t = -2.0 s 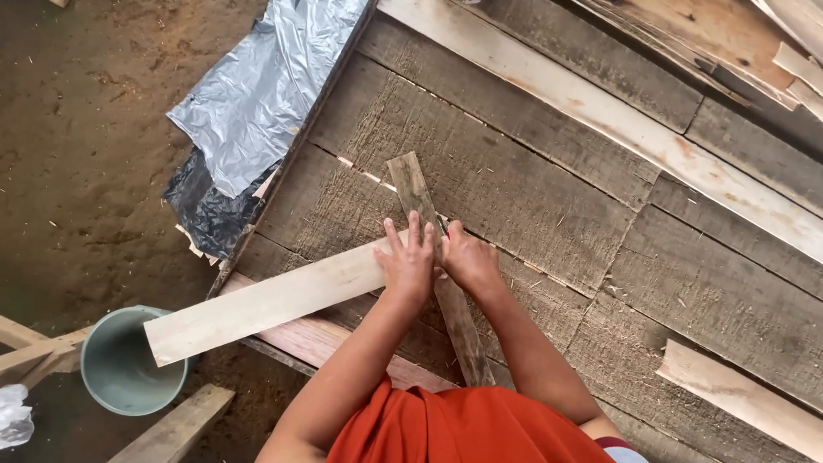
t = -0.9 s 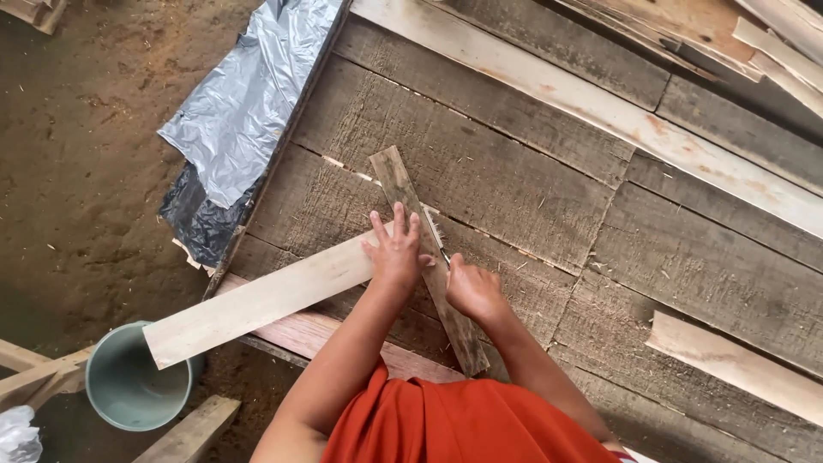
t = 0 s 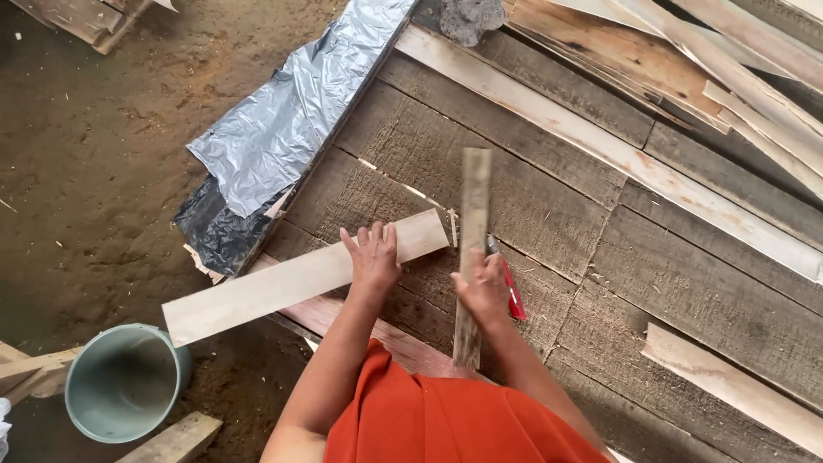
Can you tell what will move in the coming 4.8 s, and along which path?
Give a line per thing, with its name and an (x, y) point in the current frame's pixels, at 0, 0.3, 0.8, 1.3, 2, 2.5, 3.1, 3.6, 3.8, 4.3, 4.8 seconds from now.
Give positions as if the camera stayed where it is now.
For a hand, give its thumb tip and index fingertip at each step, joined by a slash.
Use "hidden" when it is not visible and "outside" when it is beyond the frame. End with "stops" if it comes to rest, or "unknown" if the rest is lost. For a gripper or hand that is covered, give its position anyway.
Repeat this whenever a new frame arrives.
short pale veneer strip: (306, 277) (328, 269) (385, 223) (370, 183) (346, 157) stops
weathered wooden straightedge: (472, 257) (477, 231) stops
red utility knife: (511, 288) (511, 288) (511, 288) (511, 288) (511, 288) (511, 288) (508, 264) (455, 215) (376, 209) (339, 218) (340, 216)
left hand: (396, 268)/(390, 229) (409, 259)/(403, 216) (369, 240)/(358, 208) (376, 285)/(376, 280) (339, 266)/(337, 264) (359, 271)/(359, 239) (483, 312)/(495, 285) (431, 270)/(420, 238) (370, 259)/(347, 234) (343, 273)/(310, 248) (343, 274)/(308, 250)
right hand: (455, 276)/(472, 255) (429, 270)/(438, 252) (414, 214)/(419, 207) (375, 198)/(388, 184) (349, 177)/(369, 162) (356, 208)/(358, 187) (498, 280)/(512, 268) (453, 228)/(460, 217) (381, 223)/(381, 205) (350, 235)/(349, 217) (351, 230)/(351, 212)

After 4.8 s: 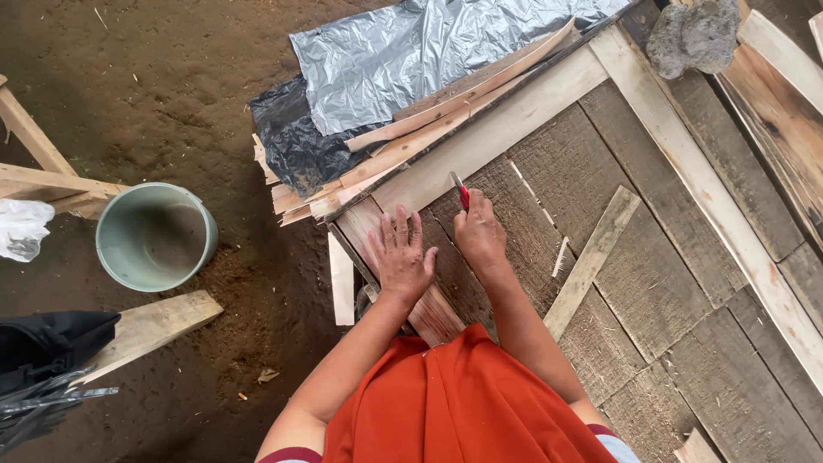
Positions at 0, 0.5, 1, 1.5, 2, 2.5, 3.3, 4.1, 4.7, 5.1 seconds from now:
weathered wooden straightedge: (589, 265) (589, 265) (589, 265) (589, 265) (589, 265) (589, 265) (589, 265) (589, 265) (579, 297) (618, 288)
red utility knife: (463, 197) (461, 195) (472, 194) (492, 186) (500, 170) (563, 245) (594, 257) (590, 243) (587, 280) (643, 288)
left hand: (436, 252)/(416, 215) (429, 249)/(413, 215) (429, 243)/(425, 204) (428, 245)/(423, 204) (430, 246)/(426, 205) (452, 240)/(445, 205) (530, 301)/(534, 293) (525, 301)/(537, 292) (540, 328)/(538, 321) (537, 352)/(552, 328)
right hand: (463, 214)/(469, 195) (461, 213)/(464, 198) (467, 211)/(470, 196) (484, 205)/(488, 190) (492, 196)/(503, 173) (548, 254)/(563, 253) (576, 270)/(585, 259) (576, 256)/(585, 248) (563, 289)/(595, 285) (604, 294)/(614, 290)

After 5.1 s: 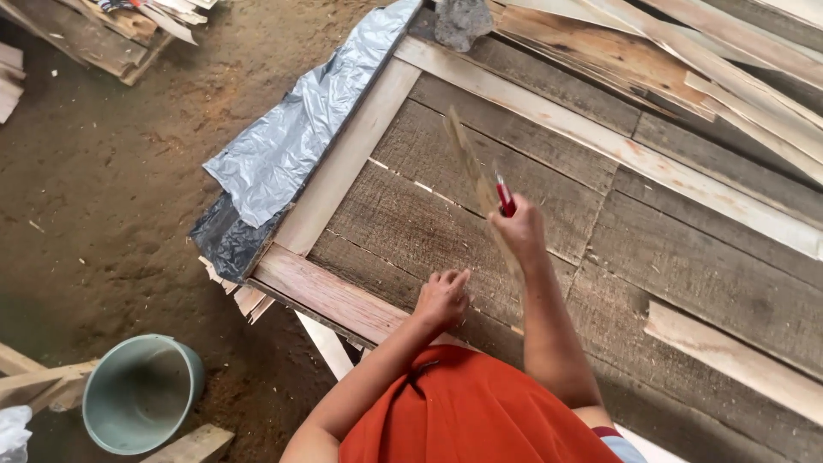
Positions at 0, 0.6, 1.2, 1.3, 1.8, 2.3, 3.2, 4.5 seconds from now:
weathered wooden straightedge: (494, 212) (509, 332) outside outside outside outside outside outside
red utility knife: (505, 201) (522, 331) outside outside outside outside outside outside
long pale veneer strip: (746, 363) (746, 363) (746, 363) (746, 363) (746, 363) outside outside outside
left hand: (467, 300)/(470, 274) (523, 367)/(521, 364) outside outside (758, 437)/(765, 410) (799, 417)/(809, 390) outside outside
right hand: (489, 224)/(498, 217) (511, 346)/(529, 325) outside outside outside outside outside outside

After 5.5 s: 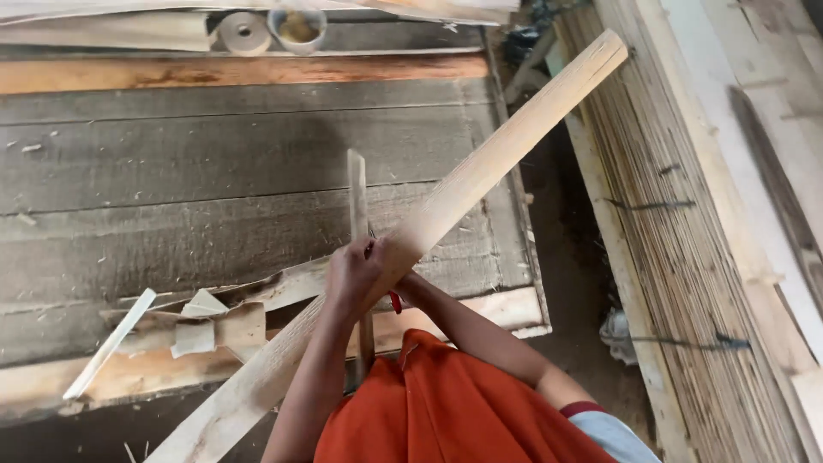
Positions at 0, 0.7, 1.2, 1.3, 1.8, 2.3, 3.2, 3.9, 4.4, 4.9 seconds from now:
red utility knife: (393, 298) (493, 203) (497, 232) (498, 228) (481, 229) (492, 292) (483, 229) (486, 221) (492, 217) (484, 213)
long pale veneer strip: (392, 255) (435, 280) (468, 320) (471, 323) (497, 330) (505, 352) (550, 327) (558, 318) (569, 312) (558, 323)
left hand: (383, 241)/(380, 255) (412, 261)/(407, 274) (462, 281)/(436, 260) (462, 283)/(438, 264) (493, 284)/(460, 270) (488, 293)/(461, 279) (513, 282)/(477, 272) (519, 275)/(487, 269) (519, 270)/(494, 276) (506, 284)/(489, 283)
right hand: (408, 259)/(417, 252) (476, 185)/(482, 184) (480, 229)/(482, 221) (481, 230)/(484, 223) (491, 234)/(483, 224) (507, 307)/(492, 300) (495, 227)/(477, 221) (500, 222)/(482, 216) (506, 212)/(487, 213) (495, 212)/(482, 208)

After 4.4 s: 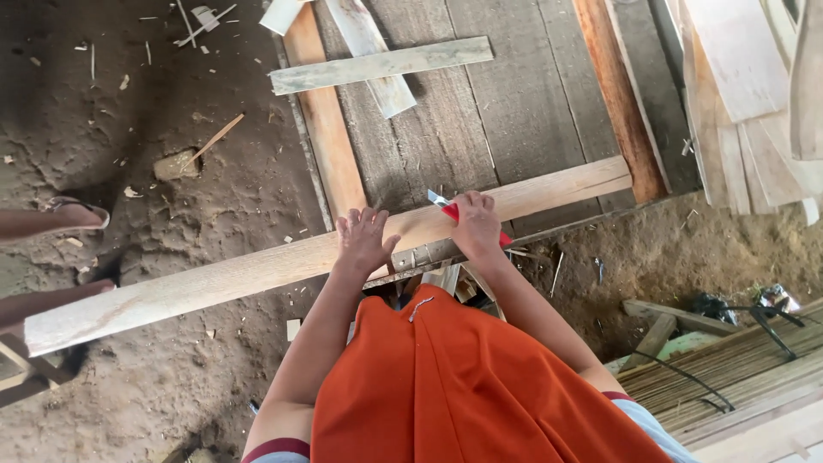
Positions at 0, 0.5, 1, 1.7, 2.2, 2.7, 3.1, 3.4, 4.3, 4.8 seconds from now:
red utility knife: (451, 211) (456, 205) (450, 203) (389, 231) (380, 239) (377, 235) (375, 235) (373, 240) (373, 244) (379, 259)
long pale veneer strip: (337, 248) (333, 250) (329, 252) (326, 254) (317, 257) (310, 260) (307, 261) stops
left hand: (395, 240)/(385, 217) (381, 238)/(380, 221) (382, 237)/(378, 224) (372, 254)/(364, 233) (375, 257)/(365, 234) (365, 262)/(363, 233) (358, 264)/(362, 233) (364, 263)/(363, 233) (368, 261)/(361, 232) (371, 260)/(361, 231)
right hand: (460, 225)/(456, 206) (459, 217)/(462, 203) (456, 217)/(460, 201) (381, 240)/(385, 236) (373, 244)/(384, 247) (369, 243)/(380, 245) (369, 245)/(380, 245) (370, 250)/(381, 251) (372, 252)/(384, 256) (380, 265)/(390, 267)

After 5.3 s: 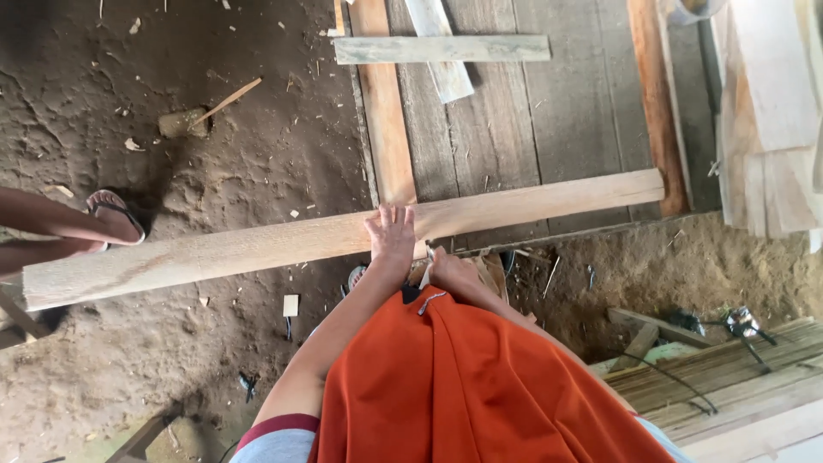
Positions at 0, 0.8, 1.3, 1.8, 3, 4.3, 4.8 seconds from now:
red utility knife: (430, 253) (423, 214) (427, 230) (431, 254) (423, 215) (429, 232) (433, 254)
long pale veneer strip: (350, 234) (364, 231) (365, 232) (360, 235) (365, 231) stops
left hand: (410, 237)/(410, 211) (412, 239)/(413, 213) (402, 235)/(408, 211) (401, 232)/(412, 212) (412, 236)/(412, 213) (409, 235)/(426, 218) (413, 231)/(430, 214)
right hand: (434, 263)/(438, 265) (422, 220)/(428, 224) (430, 240)/(432, 241) (439, 263)/(443, 264) (423, 222)/(427, 226) (430, 244)/(434, 245) (433, 269)/(435, 270)

